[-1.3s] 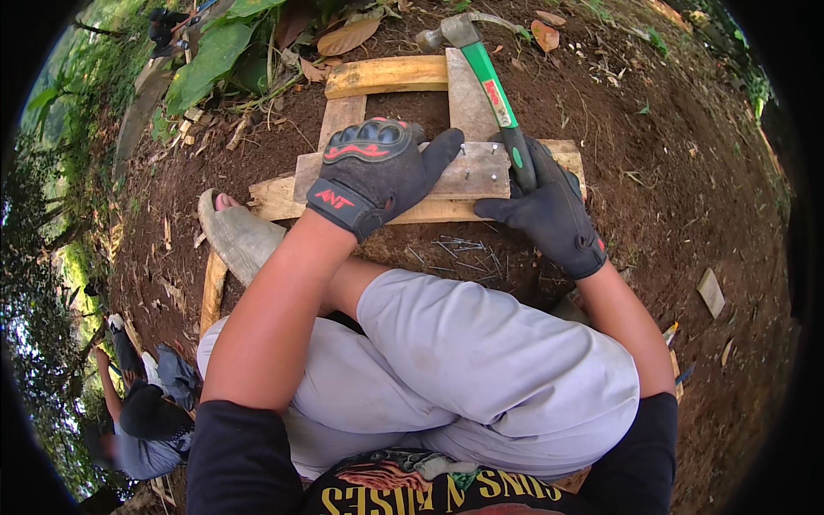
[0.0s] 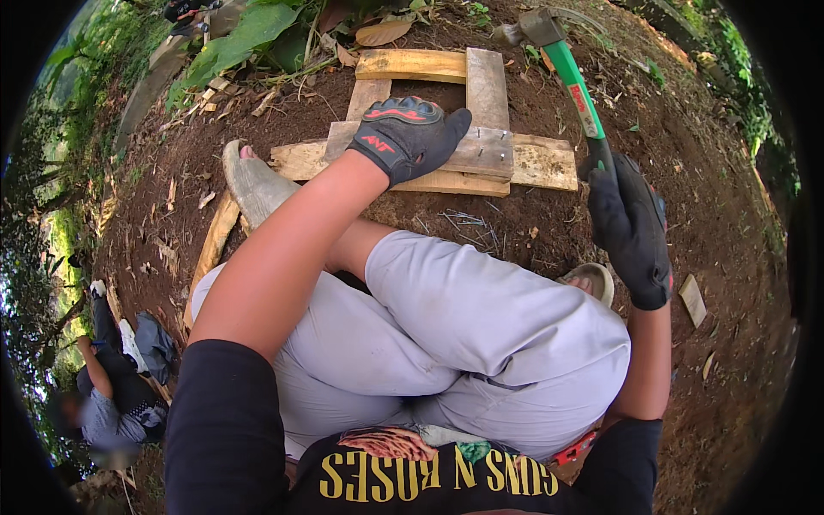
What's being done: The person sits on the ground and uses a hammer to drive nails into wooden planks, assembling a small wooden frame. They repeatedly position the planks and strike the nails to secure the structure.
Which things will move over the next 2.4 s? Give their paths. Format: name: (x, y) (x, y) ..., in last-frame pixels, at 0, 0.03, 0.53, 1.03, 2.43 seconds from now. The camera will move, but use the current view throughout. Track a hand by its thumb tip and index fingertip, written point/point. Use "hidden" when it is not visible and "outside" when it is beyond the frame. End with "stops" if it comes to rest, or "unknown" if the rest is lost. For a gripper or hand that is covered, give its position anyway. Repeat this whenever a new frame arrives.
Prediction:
green-handled claw hammer: (579, 100) (593, 106) (571, 122) (530, 96) (562, 109)
left hand: (461, 124)/(434, 131) (460, 124)/(434, 131) (471, 123)/(442, 134) (458, 108)/(427, 125) (461, 100)/(432, 114)
right hand: (593, 183)/(591, 166) (607, 201)/(605, 182) (545, 218)/(577, 191) (510, 171)/(541, 151) (557, 183)/(573, 182)

